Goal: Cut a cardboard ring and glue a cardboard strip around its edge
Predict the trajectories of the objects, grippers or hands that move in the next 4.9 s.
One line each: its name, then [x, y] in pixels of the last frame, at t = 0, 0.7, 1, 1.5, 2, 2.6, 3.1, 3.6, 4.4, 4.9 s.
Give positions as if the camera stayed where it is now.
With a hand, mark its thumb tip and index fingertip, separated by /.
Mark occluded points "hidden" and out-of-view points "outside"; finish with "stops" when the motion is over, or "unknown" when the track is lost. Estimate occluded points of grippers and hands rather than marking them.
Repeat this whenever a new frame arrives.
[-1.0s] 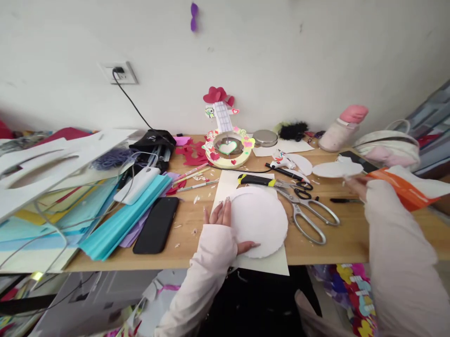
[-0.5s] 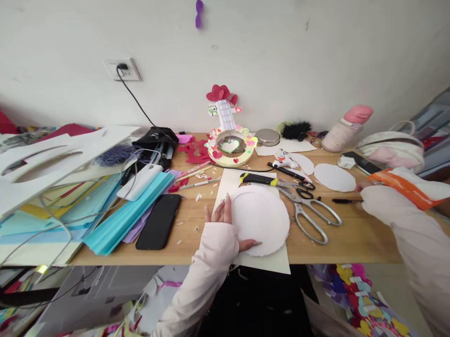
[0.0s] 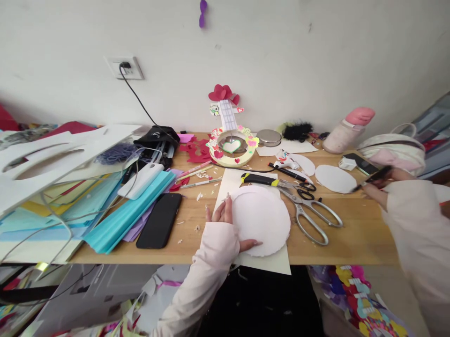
black pen: [314, 203] [263, 203] [253, 208] [250, 208] [248, 214] [249, 222] [259, 226] [266, 225] [278, 211] [274, 199]

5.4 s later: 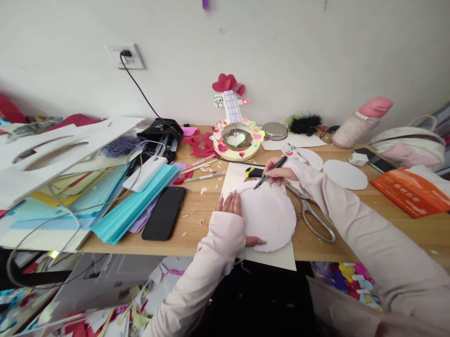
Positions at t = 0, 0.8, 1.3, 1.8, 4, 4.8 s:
black pen: [271, 172] [262, 190] [269, 186] [278, 191] [331, 201] [301, 211]
left hand: [263, 242]/[239, 196] [263, 241]/[238, 197] [264, 242]/[244, 197] [262, 242]/[241, 197] [263, 242]/[241, 195] [217, 206]/[216, 197]
right hand: [264, 174]/[267, 176] [255, 192]/[257, 192] [262, 189]/[264, 188] [272, 192]/[271, 191] [311, 191]/[313, 193] [288, 214]/[293, 206]

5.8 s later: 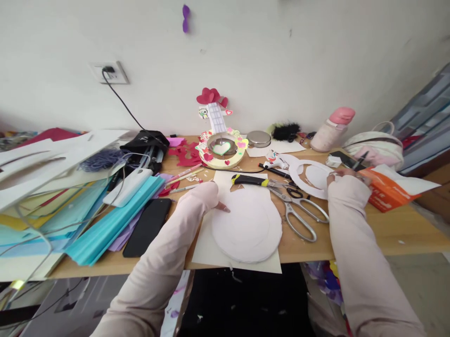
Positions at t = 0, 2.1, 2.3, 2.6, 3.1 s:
black pen: [359, 162] hidden [282, 174] stops
large white cardboard disc: [247, 225] [246, 215] [244, 216] stops
yellow and black utility knife: [250, 181] hidden [281, 209] [262, 226] [251, 229]
left hand: [227, 212]/[216, 197] [230, 193]/[220, 197] [234, 196]/[220, 198] [235, 202]/[217, 202] [235, 202]/[217, 202]

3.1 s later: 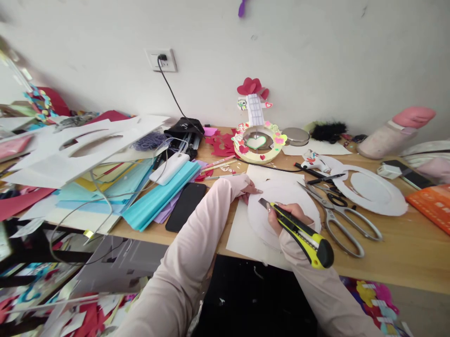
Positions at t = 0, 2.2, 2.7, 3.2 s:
yellow and black utility knife: [299, 231] hidden [292, 246] [294, 249]

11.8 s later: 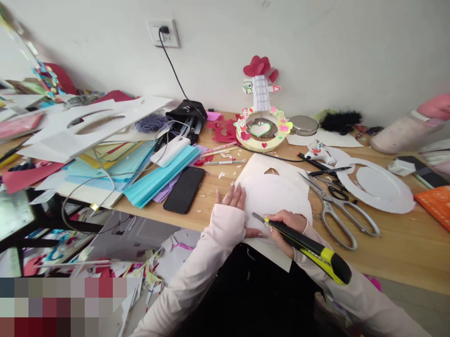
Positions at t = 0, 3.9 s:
yellow and black utility knife: [306, 246] [296, 221]
left hand: [260, 235]/[244, 191] [252, 216]/[248, 180]
right hand: [271, 226]/[266, 223] [266, 208]/[265, 209]

